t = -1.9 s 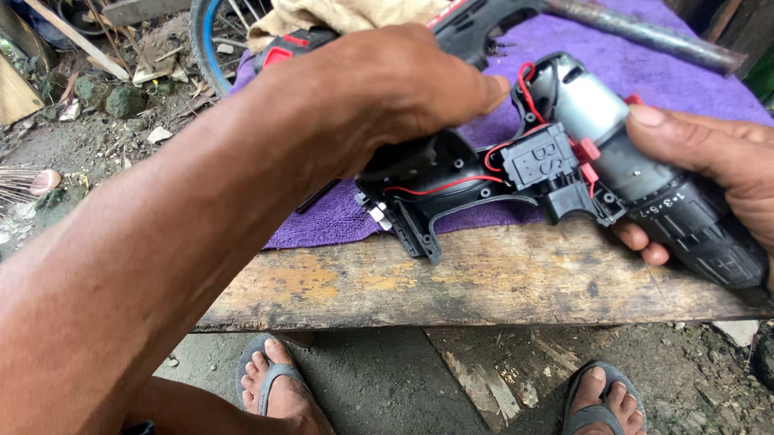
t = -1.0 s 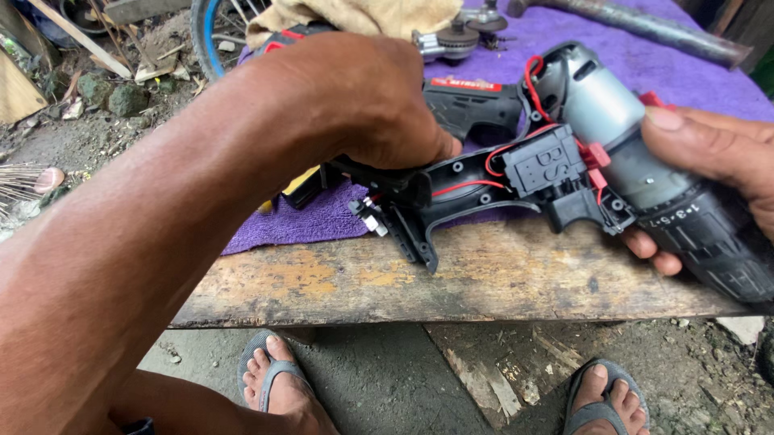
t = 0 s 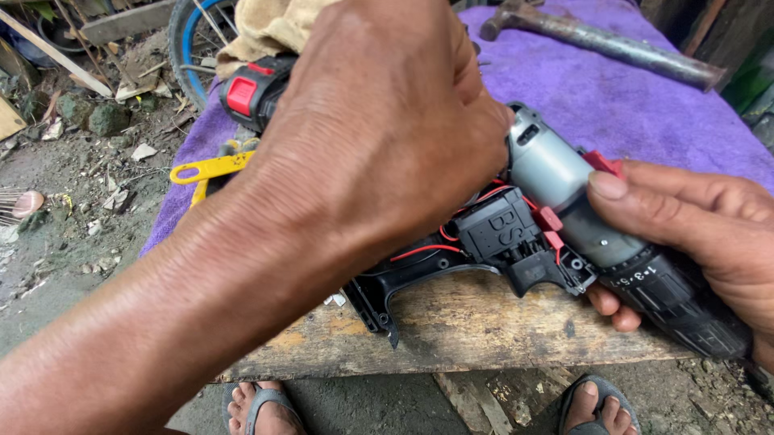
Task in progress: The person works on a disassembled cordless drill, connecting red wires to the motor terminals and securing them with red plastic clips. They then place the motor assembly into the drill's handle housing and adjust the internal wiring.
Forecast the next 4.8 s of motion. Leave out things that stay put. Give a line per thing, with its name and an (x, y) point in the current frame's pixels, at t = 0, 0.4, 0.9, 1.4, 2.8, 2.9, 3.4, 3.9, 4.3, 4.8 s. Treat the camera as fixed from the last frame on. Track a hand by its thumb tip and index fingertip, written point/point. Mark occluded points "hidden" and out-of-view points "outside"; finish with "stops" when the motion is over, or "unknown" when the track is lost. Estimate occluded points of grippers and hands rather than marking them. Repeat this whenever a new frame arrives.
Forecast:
left hand: (468, 90)/(443, 125) (470, 96)/(456, 130) (503, 117)/(512, 106) (490, 117)/(464, 153) (490, 67)/(483, 94) (475, 80)/(450, 110) (467, 124)/(459, 162) (469, 100)/(466, 136) (449, 122)/(439, 161) (456, 132)/(426, 130)
right hand: (602, 184)/(574, 200) (606, 191)/(576, 198) (606, 197)/(581, 201) (605, 197)/(577, 203) (607, 188)/(575, 193) (608, 188)/(580, 194) (614, 190)/(577, 198) (618, 190)/(584, 194) (621, 186)/(583, 200) (626, 182)/(583, 205)

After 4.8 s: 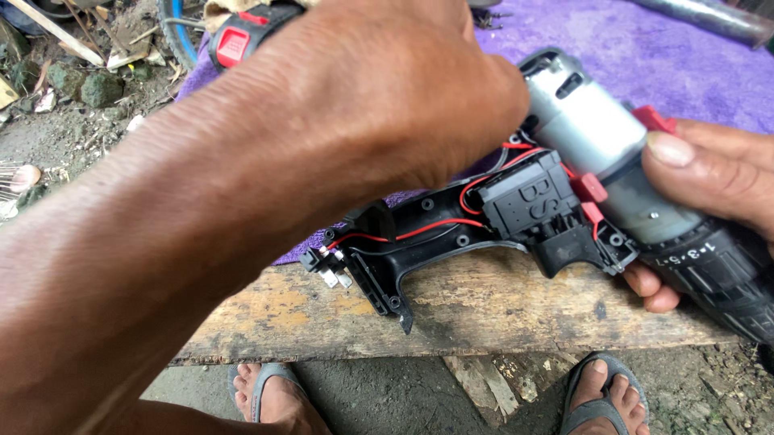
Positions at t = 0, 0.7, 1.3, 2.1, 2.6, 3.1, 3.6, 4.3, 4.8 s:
opened cordless drill with motor and wiring: (580, 193) (577, 185) (569, 181) (567, 177) (571, 175) stops
left hand: (477, 85)/(440, 86) (479, 133)/(452, 108) (478, 115)/(461, 176) (520, 91)/(500, 140) (526, 124)/(484, 151) (493, 83)/(473, 135) (499, 131)/(473, 153) (525, 130)/(487, 163) (507, 99)/(500, 148)
right hand: (659, 145)/(605, 174) (651, 141)/(607, 165) (639, 139)/(602, 151) (642, 135)/(596, 172) (645, 135)/(599, 153) (645, 139)/(604, 164) (645, 139)/(602, 170) (641, 134)/(600, 172) (646, 130)/(600, 175)

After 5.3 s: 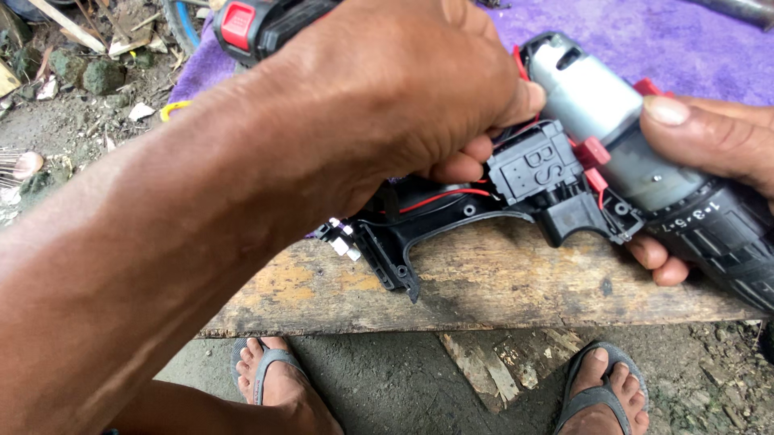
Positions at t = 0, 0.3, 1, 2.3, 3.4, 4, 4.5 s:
opened cordless drill with motor and wiring: (584, 161) (587, 163) (585, 163) (594, 162) (596, 171) (593, 196) (599, 195)
left hand: (553, 85)/(514, 126) (478, 42)/(510, 97) (497, 65)/(453, 91) (521, 57)/(519, 76) (500, 64)/(504, 49) (522, 66)/(555, 56) (536, 53)/(543, 102)
right hand: (659, 118)/(606, 164) (663, 120)/(606, 164) (657, 119)/(612, 156) (664, 125)/(617, 170) (678, 128)/(623, 179) (669, 143)/(602, 184) (691, 149)/(637, 178)

